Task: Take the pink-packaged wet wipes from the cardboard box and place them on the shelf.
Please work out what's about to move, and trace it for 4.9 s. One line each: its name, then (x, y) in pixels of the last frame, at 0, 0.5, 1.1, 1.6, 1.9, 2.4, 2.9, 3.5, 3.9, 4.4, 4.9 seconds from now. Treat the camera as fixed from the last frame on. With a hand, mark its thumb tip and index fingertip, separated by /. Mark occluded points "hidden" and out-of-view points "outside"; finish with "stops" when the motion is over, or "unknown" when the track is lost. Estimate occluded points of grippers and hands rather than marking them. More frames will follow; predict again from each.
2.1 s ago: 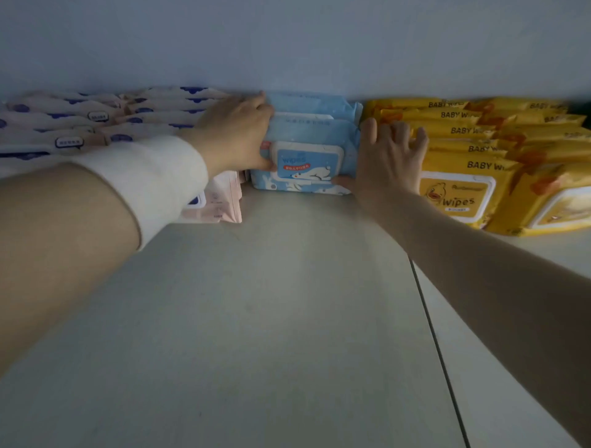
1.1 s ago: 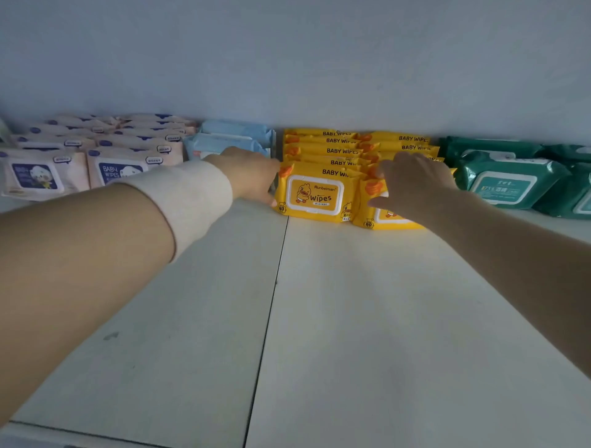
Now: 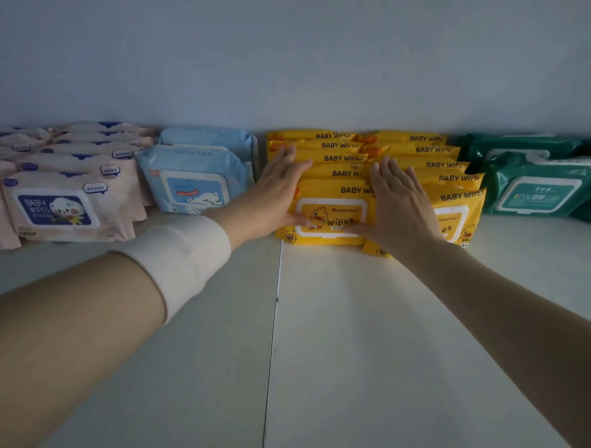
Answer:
yellow baby wipes pack: (331, 215) (321, 213) (319, 213) (320, 212) (323, 215) (339, 202) stops
yellow baby wipes pack: (436, 222) (436, 222) (436, 222) (436, 222) (436, 222) (436, 222) (426, 222) (427, 217) (427, 218) (432, 219) (490, 210)
left hand: (311, 223)/(309, 157) (299, 224)/(301, 166) (295, 227)/(307, 157) (292, 220)/(300, 164) (307, 209)/(310, 151) (406, 258)/(391, 198) (389, 239)/(390, 166) (391, 230)/(401, 162) (399, 227)/(399, 155) (396, 225)/(399, 160) (563, 238)/(548, 208)
right hand: (337, 222)/(373, 153) (329, 222)/(356, 162) (336, 227)/(359, 155) (337, 224)/(359, 163) (352, 225)/(365, 146) (546, 252)/(537, 197) (459, 243)/(461, 164) (441, 231)/(460, 169) (437, 237)/(461, 216) (438, 241)/(465, 216) outside

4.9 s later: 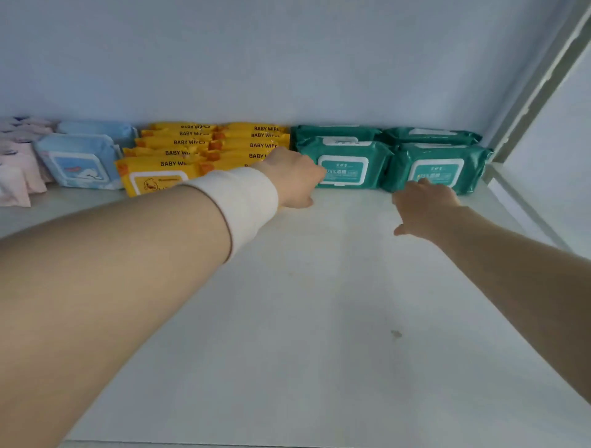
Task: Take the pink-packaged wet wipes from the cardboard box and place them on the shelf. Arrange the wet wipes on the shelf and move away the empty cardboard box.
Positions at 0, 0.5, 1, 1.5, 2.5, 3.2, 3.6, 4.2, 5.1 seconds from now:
green wet wipes pack: (343, 166) (344, 166) (338, 164) (341, 162) (376, 148) (376, 148) (376, 148) (376, 148) hidden
green wet wipes pack: (437, 170) (437, 170) (437, 170) (437, 170) (427, 172) (420, 169) (423, 166) (453, 173) hidden
left hand: (313, 193)/(315, 174) (321, 172)/(326, 145) (318, 156)/(308, 131) (326, 160)/(321, 122) (413, 180)/(415, 131) (404, 170)/(406, 138) (407, 170)/(409, 135) (432, 245)/(425, 219) outside
right hand: (389, 229)/(400, 202) (385, 194)/(395, 157) (358, 165)/(379, 134) (360, 162)/(378, 125) (465, 202)/(491, 166) (438, 180)/(459, 168) (439, 180)/(463, 167) (496, 263)/(509, 240) outside

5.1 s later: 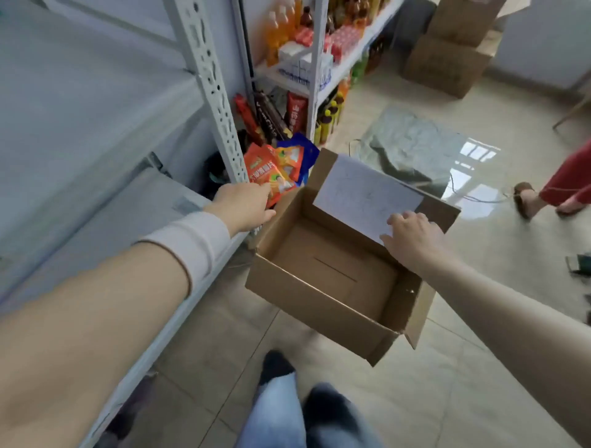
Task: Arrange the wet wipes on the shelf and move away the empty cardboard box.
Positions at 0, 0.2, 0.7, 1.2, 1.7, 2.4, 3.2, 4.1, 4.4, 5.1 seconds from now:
open cardboard box with paper label: (340, 261) (340, 261) (349, 245) (343, 253) (358, 259) (347, 334) outside outside outside outside
left hand: (276, 206)/(267, 192) (293, 238)/(288, 224) (291, 227)/(280, 209) (280, 219)/(274, 221) (271, 232)/(264, 237) (220, 392)/(223, 416) outside unknown
right hand: (382, 228)/(390, 218) (407, 289)/(417, 285) (407, 293)/(429, 293) (421, 294)/(419, 301) (459, 286)/(458, 296) (454, 266)/(455, 273) (249, 403)/(249, 383) outside outside outside

